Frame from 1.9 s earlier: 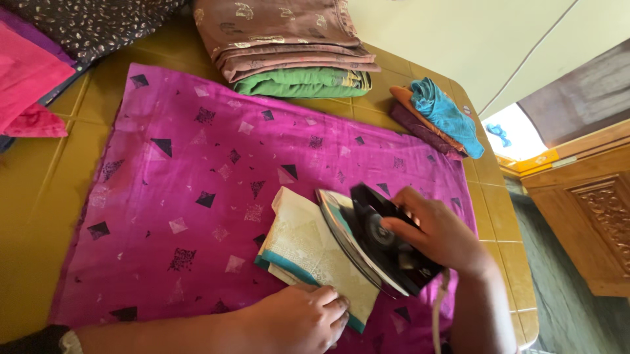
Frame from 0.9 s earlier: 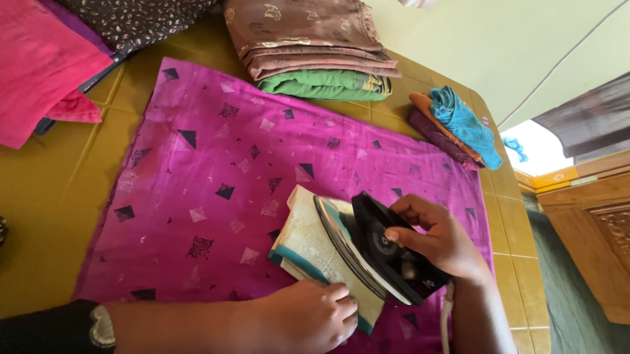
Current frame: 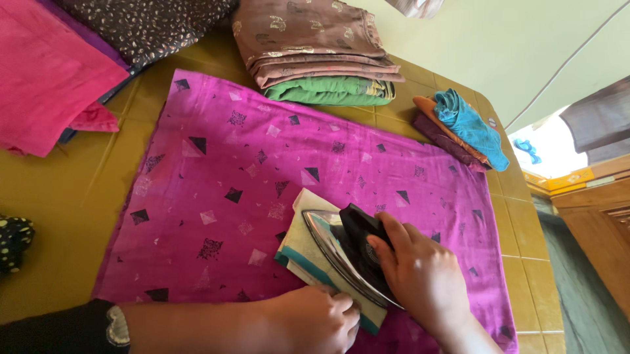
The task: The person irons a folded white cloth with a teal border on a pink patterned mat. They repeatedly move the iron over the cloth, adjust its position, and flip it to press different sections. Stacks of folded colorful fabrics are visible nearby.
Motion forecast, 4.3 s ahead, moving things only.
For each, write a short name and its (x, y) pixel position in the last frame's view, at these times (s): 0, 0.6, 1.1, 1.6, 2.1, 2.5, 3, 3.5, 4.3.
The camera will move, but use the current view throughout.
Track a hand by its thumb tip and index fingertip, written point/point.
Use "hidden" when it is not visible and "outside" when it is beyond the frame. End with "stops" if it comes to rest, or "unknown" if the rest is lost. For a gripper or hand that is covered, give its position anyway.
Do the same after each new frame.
black and chrome clothes iron: (358, 252) (350, 247) (349, 263) (353, 255) (347, 257) (340, 272) (332, 273) (339, 279) (363, 253)
folded white cloth with teal border: (311, 258) (310, 254) (298, 259) (304, 259) (317, 282) (321, 233) (324, 231) (324, 232) (323, 272)
left hand: (331, 343)/(336, 326) (332, 341)/(331, 328) (332, 335)/(329, 319) (329, 341)/(331, 326) (322, 201)/(323, 188) (314, 215)/(310, 198) (315, 212)/(310, 198) (313, 209)/(311, 200) (301, 197)/(312, 194)
right hand: (374, 241)/(385, 218) (364, 241)/(386, 222) (365, 256)/(382, 234) (367, 250)/(382, 225) (362, 254)/(377, 229) (360, 272)/(370, 242) (346, 279)/(357, 247) (357, 279)/(365, 252) (372, 232)/(394, 212)

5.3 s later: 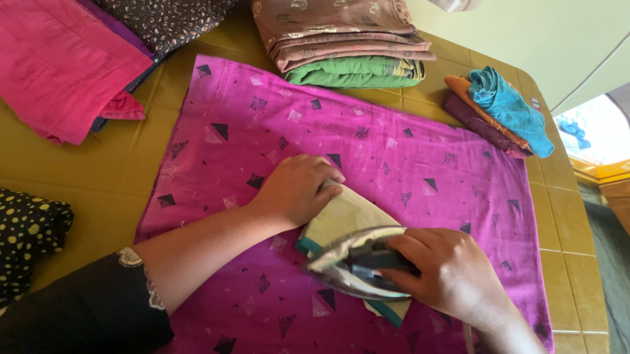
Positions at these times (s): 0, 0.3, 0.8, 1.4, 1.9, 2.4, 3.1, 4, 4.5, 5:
black and chrome clothes iron: (366, 265) (387, 270) (396, 238) (378, 229) (389, 225) (386, 229) (381, 231) (381, 236) (369, 235) (365, 259)
folded white cloth with teal border: (349, 221) (351, 227) (350, 250) (356, 259) (362, 249) (358, 252) (352, 249) (356, 262) (355, 271) (347, 216)
left hand: (339, 190)/(337, 182) (340, 191)/(337, 181) (329, 183)/(336, 180) (334, 173)/(339, 167) (335, 175)/(336, 168) (331, 179)/(334, 170) stops
right hand: (382, 271)/(394, 247) (398, 267)/(425, 255) (403, 218)/(440, 228) (394, 225)/(414, 218) (421, 216)/(423, 206) (411, 222)/(414, 211) (411, 221)/(412, 209) (409, 224)/(407, 214) (394, 224)/(396, 212) (382, 242)/(381, 223)

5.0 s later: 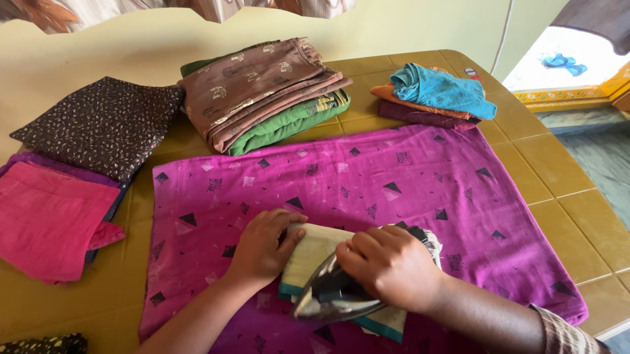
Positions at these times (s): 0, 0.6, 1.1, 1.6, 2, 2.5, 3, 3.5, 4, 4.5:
black and chrome clothes iron: (345, 290) (359, 250) (363, 293) (364, 262) (370, 241) (403, 263) (406, 269) (379, 266) (379, 267) (388, 264)
folded white cloth with teal border: (321, 256) (343, 288) (325, 270) (352, 301) (349, 284) (347, 283) (342, 283) (335, 287) (336, 286) (345, 295)
left hand: (303, 231)/(301, 220) (304, 231)/(303, 221) (304, 233)/(303, 222) (305, 233)/(304, 223) (305, 233)/(304, 222) (305, 234)/(304, 222) (305, 231)/(305, 220) (303, 229)/(301, 206) (315, 238)/(313, 222) (332, 262)/(332, 229)
right hand: (355, 267)/(345, 251) (381, 228)/(371, 214) (371, 280)/(356, 261) (379, 242)/(366, 221) (384, 226)/(381, 191) (395, 279)/(393, 214) (387, 262)/(399, 253) (361, 251)/(367, 227) (360, 250)/(369, 225) (381, 250)/(375, 225)

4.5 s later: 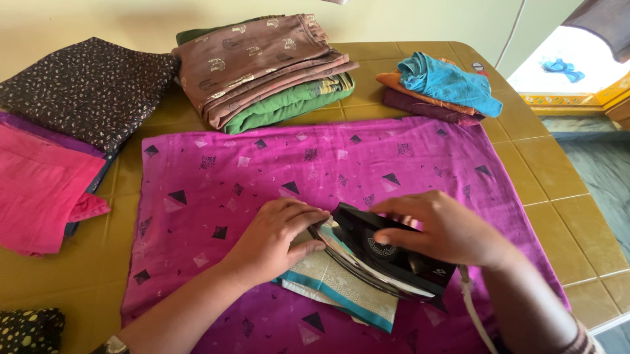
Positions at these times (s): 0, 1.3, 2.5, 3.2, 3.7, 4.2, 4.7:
black and chrome clothes iron: (382, 254) (337, 231) (353, 251) (392, 259) (367, 240) (344, 232) (339, 238)
folded white cloth with teal border: (335, 282) (332, 281) (332, 289) (326, 272) (324, 272) (324, 275) (326, 283)
left hand: (324, 248)/(326, 215) (281, 193)/(292, 180) (304, 228)/(304, 217) (306, 227)/(313, 208) (279, 209)/(285, 182) (282, 197)/(291, 186) (277, 189)/(288, 191)
right hand: (377, 240)/(371, 214) (376, 235)/(354, 203) (402, 259)/(376, 223) (437, 271)/(410, 228) (407, 248)/(376, 202) (380, 232)/(355, 193) (378, 235)/(352, 203)

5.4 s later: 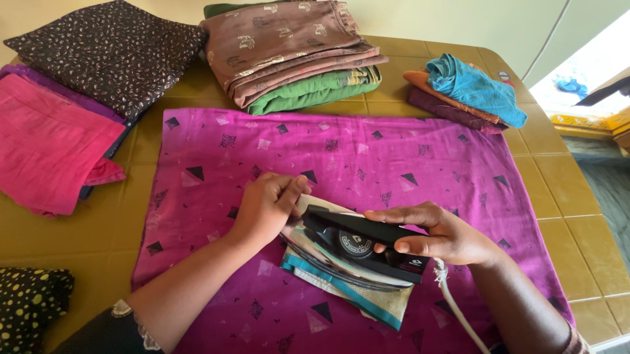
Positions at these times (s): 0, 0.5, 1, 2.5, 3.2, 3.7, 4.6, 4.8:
black and chrome clothes iron: (354, 248) (362, 260) (389, 273) (381, 238) (357, 234) (355, 256) (411, 292) (422, 267)
folded white cloth with teal border: (340, 285) (334, 286) (329, 236) (334, 268) (330, 274) (331, 287) (343, 244) (337, 248)
left hand: (304, 180)/(304, 194) (315, 194)/(309, 197) (313, 197)/(312, 194) (304, 188)/(305, 178) (306, 182)/(307, 186) (314, 192)/(296, 218) (308, 190)/(304, 187) (307, 189)/(303, 187)
right hand: (396, 250)/(369, 216) (403, 266)/(375, 233) (429, 279)/(401, 246) (416, 230)/(391, 205) (387, 221)/(369, 195) (385, 248)/(362, 223) (465, 298)/(427, 280) (471, 265)/(438, 245)

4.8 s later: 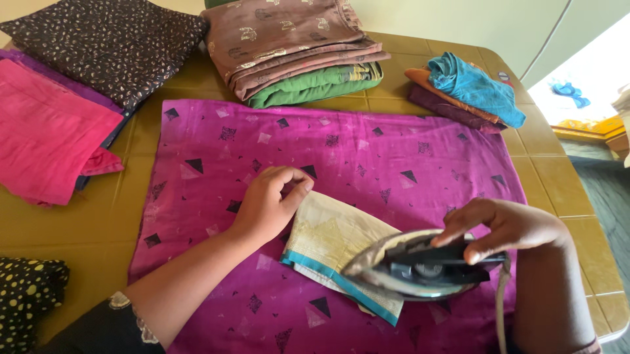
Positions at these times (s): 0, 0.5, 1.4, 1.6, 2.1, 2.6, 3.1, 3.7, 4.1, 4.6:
black and chrome clothes iron: (421, 265) (422, 227) (437, 181) stops
folded white cloth with teal border: (338, 244) (368, 256) (365, 250) (364, 249) (366, 251) (365, 238) (341, 254) (355, 251) (355, 253) (351, 256)
left hand: (309, 185)/(305, 182) (344, 251)/(348, 225) (337, 274)/(360, 251) (336, 267)/(359, 247) (340, 272)/(363, 254) (350, 267)/(369, 250) (320, 212)/(314, 194) (346, 254)/(339, 229) (347, 244)/(333, 188) (342, 242)/(336, 191)
right hand: (470, 264)/(438, 244) (458, 217)/(440, 198) (462, 169)/(460, 159) (463, 169)/(460, 158) (462, 169)/(460, 158) (463, 167)/(459, 156) (462, 169)/(459, 158) stops

